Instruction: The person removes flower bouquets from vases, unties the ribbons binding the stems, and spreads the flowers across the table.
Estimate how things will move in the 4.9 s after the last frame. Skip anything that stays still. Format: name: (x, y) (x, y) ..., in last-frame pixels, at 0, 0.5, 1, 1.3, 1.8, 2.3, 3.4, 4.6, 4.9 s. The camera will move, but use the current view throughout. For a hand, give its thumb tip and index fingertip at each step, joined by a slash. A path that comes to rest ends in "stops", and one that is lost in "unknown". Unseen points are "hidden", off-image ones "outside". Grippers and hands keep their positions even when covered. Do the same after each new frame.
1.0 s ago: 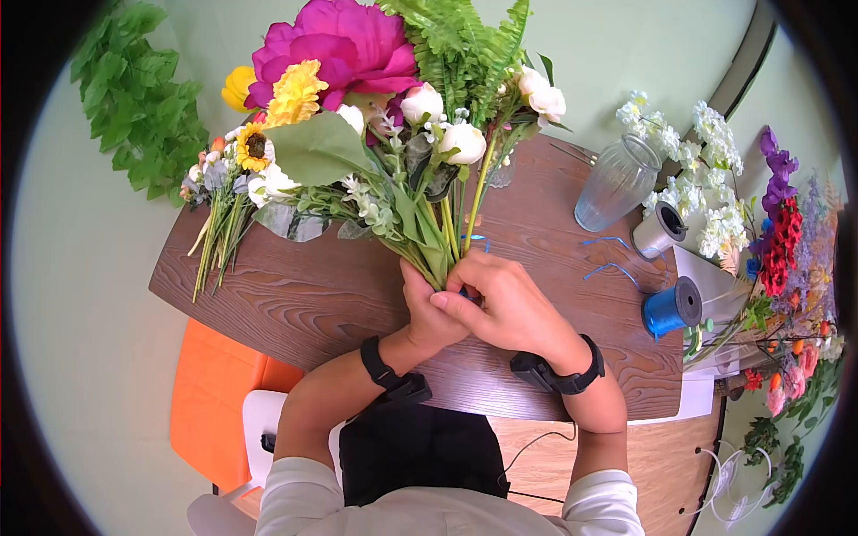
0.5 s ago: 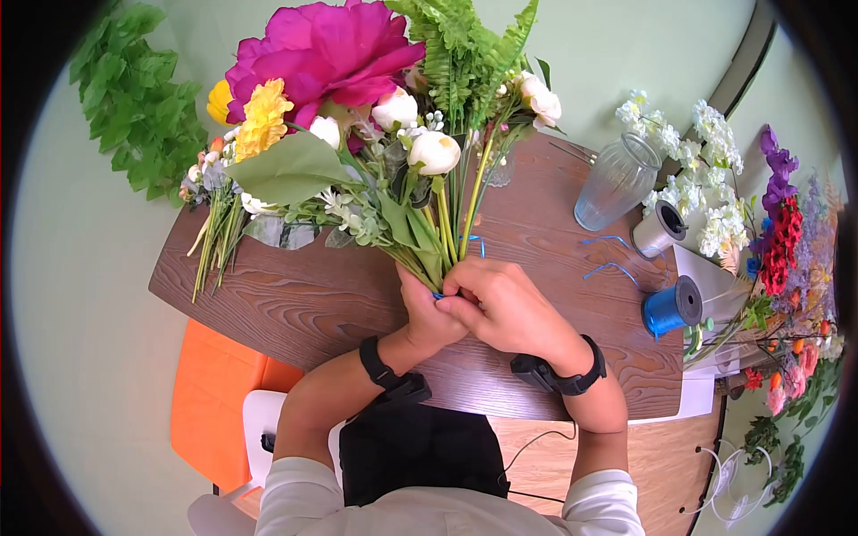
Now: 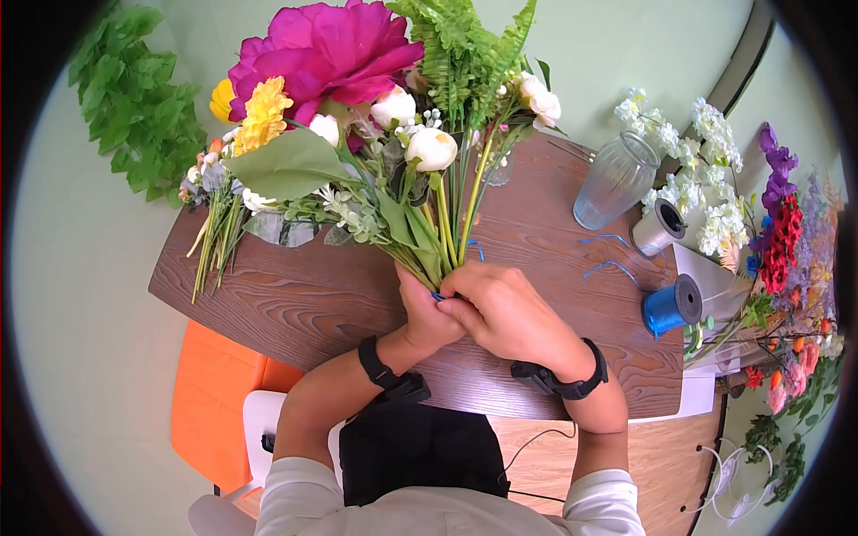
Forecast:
mixed bouquet with magenta flower and fern: (391, 147) (400, 144) (390, 145) (392, 144) (350, 140) (338, 152) (375, 147) (374, 163) (340, 136)
thin blue ribbon piece: (440, 295) (440, 296) (437, 296) (478, 262) (420, 276) (428, 282) (435, 242) (534, 266) (569, 280)
left hand: (485, 290)/(421, 229) (484, 290)/(424, 233) (482, 290)/(426, 233) (483, 291)/(421, 228) (441, 255)/(390, 212) (440, 251)/(380, 222) (439, 240)/(401, 218) (432, 231)/(429, 235) (410, 215)/(406, 224)
right hand: (453, 308)/(454, 294) (454, 307)/(455, 294) (458, 309)/(450, 296) (459, 316)/(449, 303) (465, 423)/(444, 404) (436, 315)/(424, 279) (455, 235)/(473, 253) (533, 282)/(538, 264) (492, 293)/(484, 291)

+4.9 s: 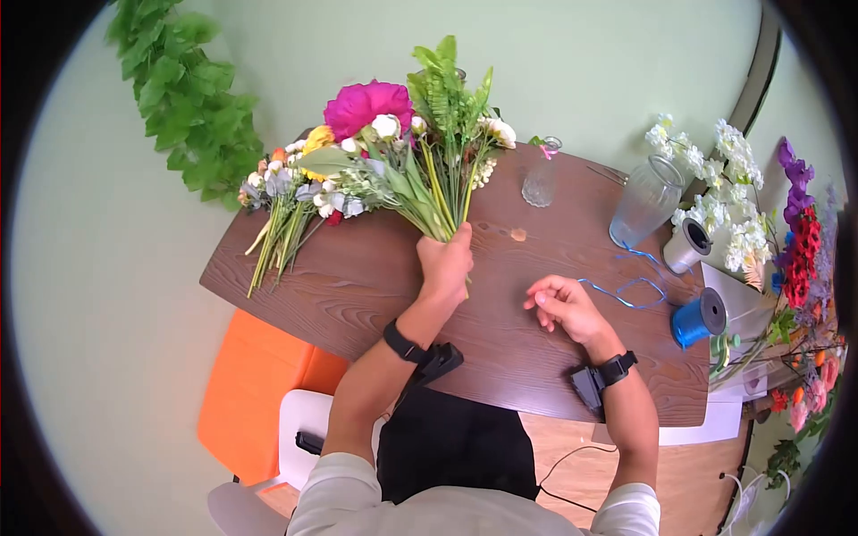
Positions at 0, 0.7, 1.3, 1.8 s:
mixed bouquet with magenta flower and fern: (409, 154) (386, 182) (376, 199) (380, 199)
left hand: (467, 227)/(464, 234) (383, 263)/(383, 263) (319, 232)/(302, 218) (324, 237)/(312, 224)

